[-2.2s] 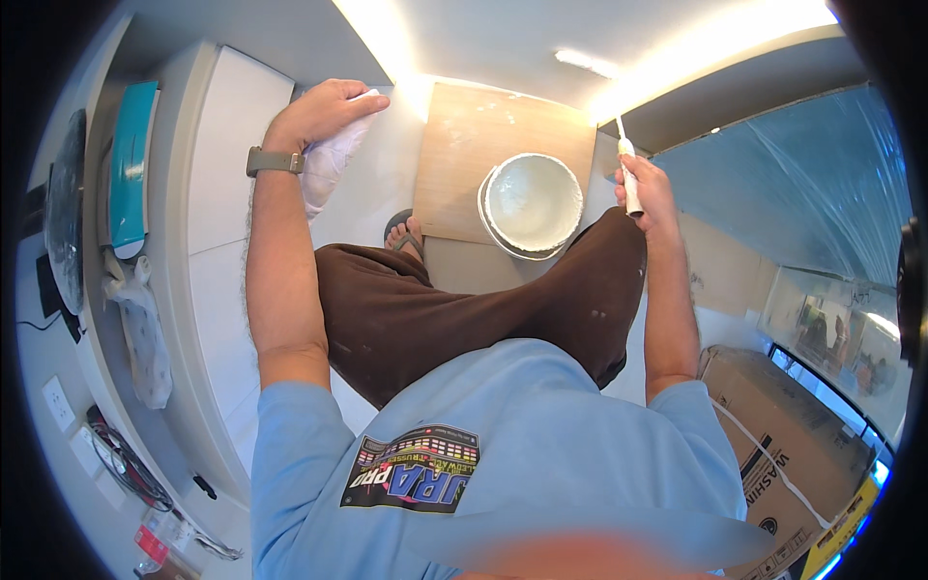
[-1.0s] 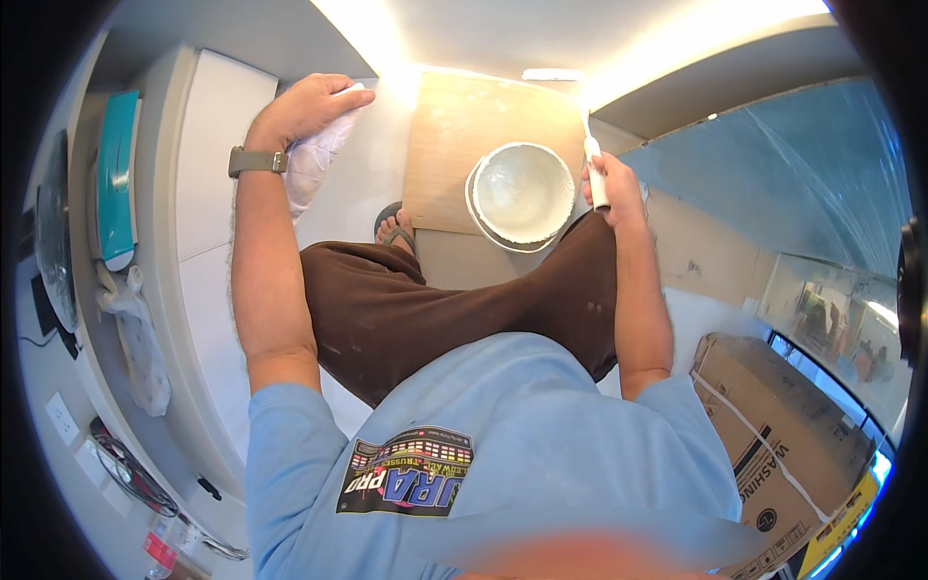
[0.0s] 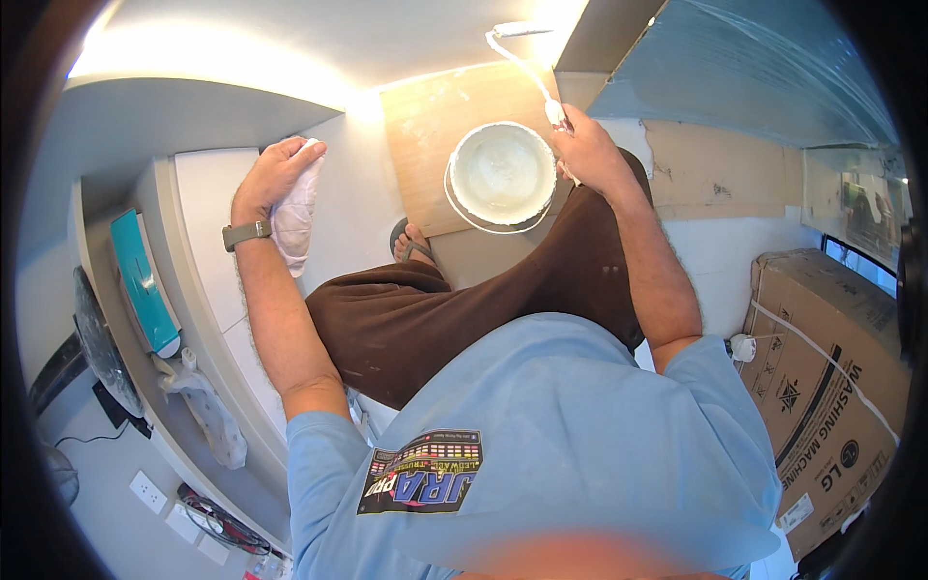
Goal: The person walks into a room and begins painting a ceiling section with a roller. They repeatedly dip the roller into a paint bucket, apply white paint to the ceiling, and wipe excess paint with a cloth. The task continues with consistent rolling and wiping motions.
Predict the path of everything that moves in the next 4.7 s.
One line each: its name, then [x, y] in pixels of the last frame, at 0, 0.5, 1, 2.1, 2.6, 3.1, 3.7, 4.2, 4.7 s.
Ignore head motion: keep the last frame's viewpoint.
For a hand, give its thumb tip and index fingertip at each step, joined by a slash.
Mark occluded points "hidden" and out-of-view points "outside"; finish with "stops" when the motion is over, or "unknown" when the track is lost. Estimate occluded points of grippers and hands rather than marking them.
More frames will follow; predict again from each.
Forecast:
right hand: [557, 133]/[555, 132] [556, 116]/[553, 113] [552, 112]/[551, 116] [551, 116]/[549, 112] [546, 121]/[550, 122] [547, 113]/[550, 116] [540, 115]/[542, 119] stops

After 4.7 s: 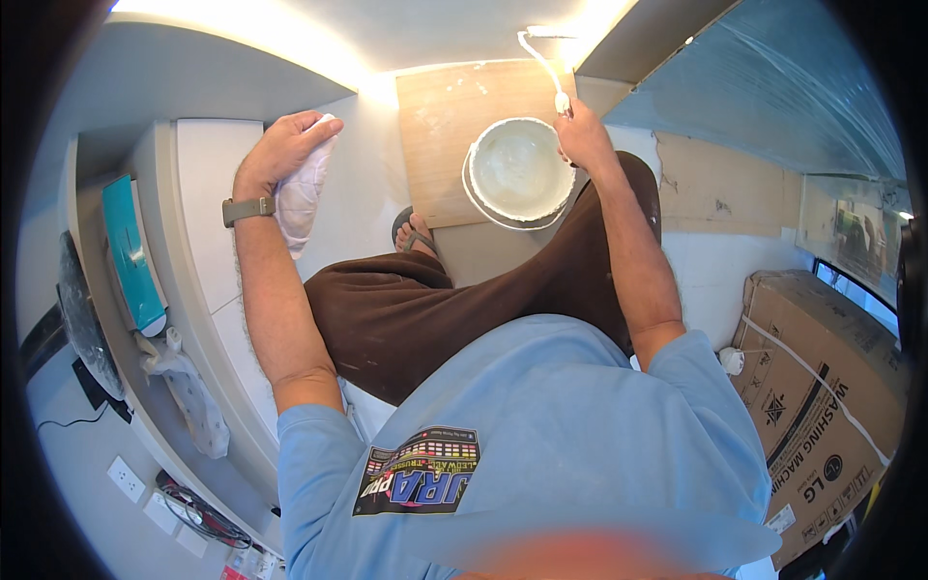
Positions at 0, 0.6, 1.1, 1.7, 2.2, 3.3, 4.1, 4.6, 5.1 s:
small white paint roller: [560, 93] [565, 89] [558, 108] [555, 76] [568, 108] [623, 174] [624, 176] [621, 174] [617, 173]
white cloth rag: [302, 196] [303, 195] [303, 194] [306, 193] [314, 183] [449, 50] stops
left hand: [340, 123]/[331, 138] [342, 122]/[334, 137] [342, 122]/[334, 138] [344, 121]/[338, 136] [347, 114]/[342, 96] [524, 43]/[543, 18] [525, 44]/[539, 21] [521, 45]/[530, 22] [518, 45]/[525, 27]
right hand: [560, 118]/[562, 121] [566, 116]/[567, 120] [560, 135]/[562, 137] [552, 101]/[550, 106] [574, 138]/[566, 129] [638, 238]/[631, 204] stops

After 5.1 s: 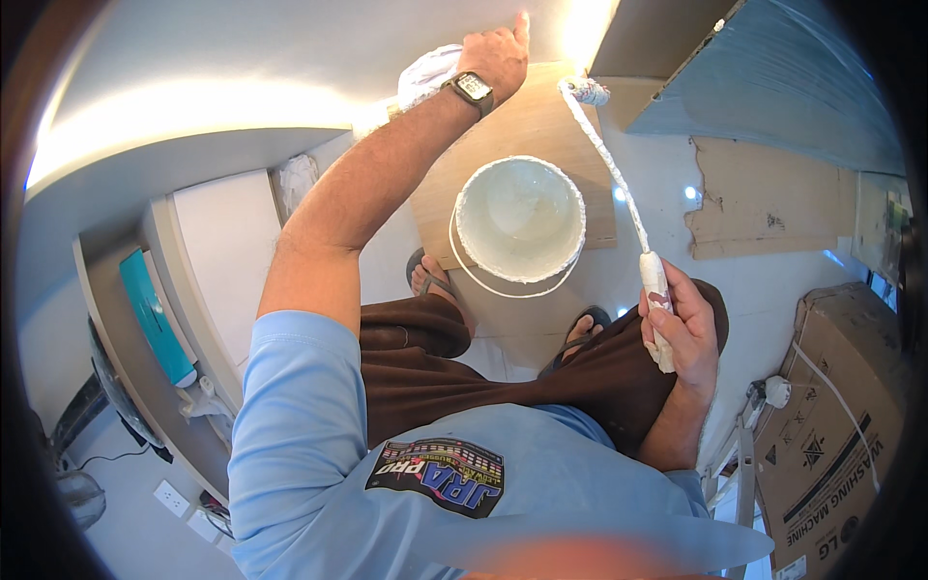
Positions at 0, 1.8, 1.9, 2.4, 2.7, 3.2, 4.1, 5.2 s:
small white paint roller: [637, 220] [633, 225] [633, 225] [582, 150] [554, 99] [532, 95] [516, 97] [581, 239]
white cloth rag: [426, 75] [492, 108] [490, 109] [323, 216] [337, 311] [331, 286] [333, 280] [337, 257]
left hand: [509, 53]/[514, 28] [503, 36]/[493, 55] [500, 44]/[489, 62] [319, 120]/[317, 145] [307, 210]/[320, 237] [299, 194]/[315, 213] [313, 198]/[326, 212] [274, 159]/[281, 146]
right hand: [654, 310]/[649, 258] [654, 319]/[648, 268] [654, 320]/[648, 266] [600, 199]/[586, 174] [562, 156]/[561, 157] [533, 127]/[537, 134] [506, 96]/[510, 98] [617, 265]/[625, 250]

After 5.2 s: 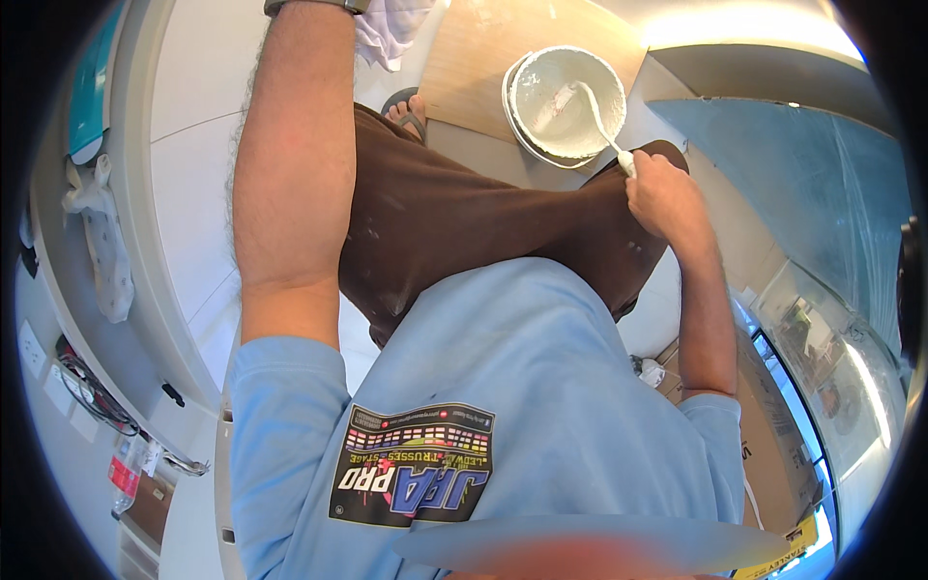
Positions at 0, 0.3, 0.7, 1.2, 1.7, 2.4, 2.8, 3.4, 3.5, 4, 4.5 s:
small white paint roller: [612, 144] [596, 119] [591, 117] [596, 108] [586, 107] [588, 105] [588, 108] [595, 116] [592, 118] [663, 163] [653, 84]
white cloth rag: [392, 29] [386, 30] [384, 27] [387, 23] [398, 22] [395, 25] [397, 27] [401, 22] [406, 17] [422, 4] outside
right hand: [635, 178]/[641, 172] [610, 140]/[618, 143] [605, 133]/[613, 142] [609, 128]/[615, 136] [601, 121]/[610, 130] [603, 122]/[612, 130] [609, 125]/[611, 132] [612, 140]/[615, 140] [609, 136]/[613, 134] [693, 230]/[695, 198] [662, 146]/[646, 116]

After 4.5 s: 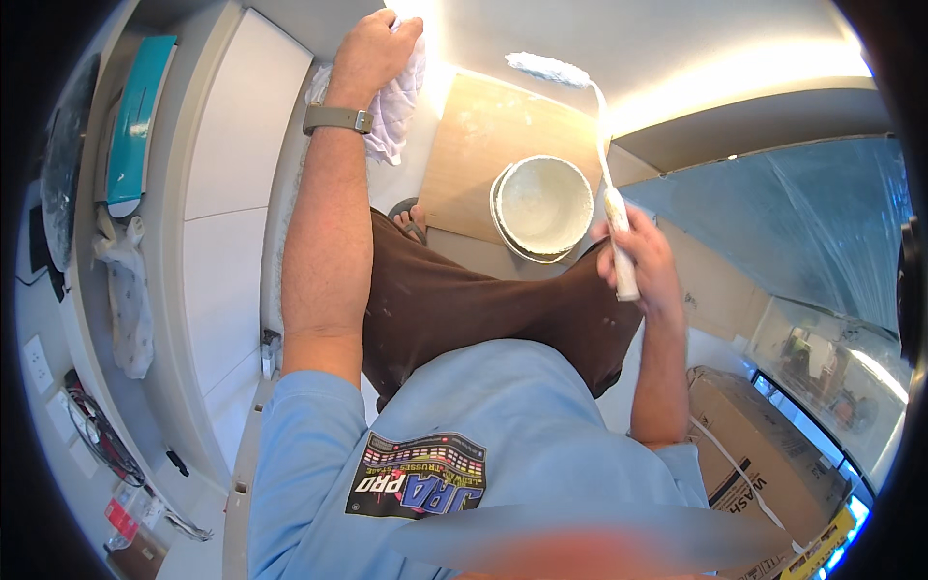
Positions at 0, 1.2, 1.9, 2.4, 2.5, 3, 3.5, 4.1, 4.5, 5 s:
small white paint roller: [608, 181] [549, 103] [599, 86] [544, 105] [543, 103] [560, 106] [573, 119] [567, 116] [566, 118] [538, 102]
white cloth rag: [397, 104] [407, 112] [406, 111] [405, 115] [405, 116] [436, 169] [460, 270] [478, 266] [471, 270] [366, 178]
left hand: [406, 29]/[389, 37] [421, 34]/[401, 42] [430, 36]/[414, 36] [426, 38]/[404, 39] [423, 39]/[402, 41] [452, 132]/[440, 137] [465, 233]/[467, 246] [460, 235]/[470, 241] [456, 230]/[459, 239] [394, 124]/[386, 132]
right hand: [619, 232]/[606, 209] [543, 101]/[543, 104] [598, 115]/[590, 94] [538, 103]/[540, 104] [537, 99]/[541, 100] [559, 102]/[555, 106] [581, 124]/[571, 126] [575, 122]/[566, 125] [574, 124]/[564, 127] [535, 96]/[535, 98]

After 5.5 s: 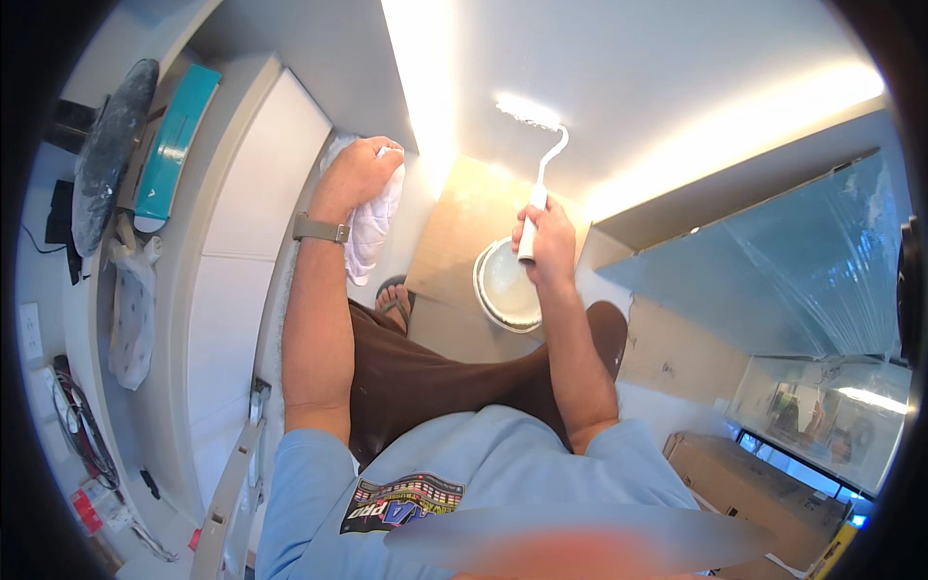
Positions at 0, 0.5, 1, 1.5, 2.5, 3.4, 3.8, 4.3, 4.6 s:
small white paint roller: [539, 186] [606, 114] [550, 155] [511, 193] [484, 175] [521, 44] [471, 150] [462, 189] [463, 192]
left hand: [396, 156]/[395, 157] [386, 146]/[385, 145] [396, 140]/[397, 141] [398, 138]/[395, 144] [393, 143]/[390, 144] [392, 140]/[393, 140] [386, 140]/[387, 140] [386, 150]/[379, 144] [382, 142]/[381, 148]
right hand: [530, 210]/[528, 193] [584, 159]/[594, 116] [528, 187]/[539, 157] [503, 208]/[501, 202] [472, 195]/[472, 185] [485, 81]/[512, 47] [450, 179]/[464, 155] [448, 210]/[453, 196] [451, 200]/[452, 200]

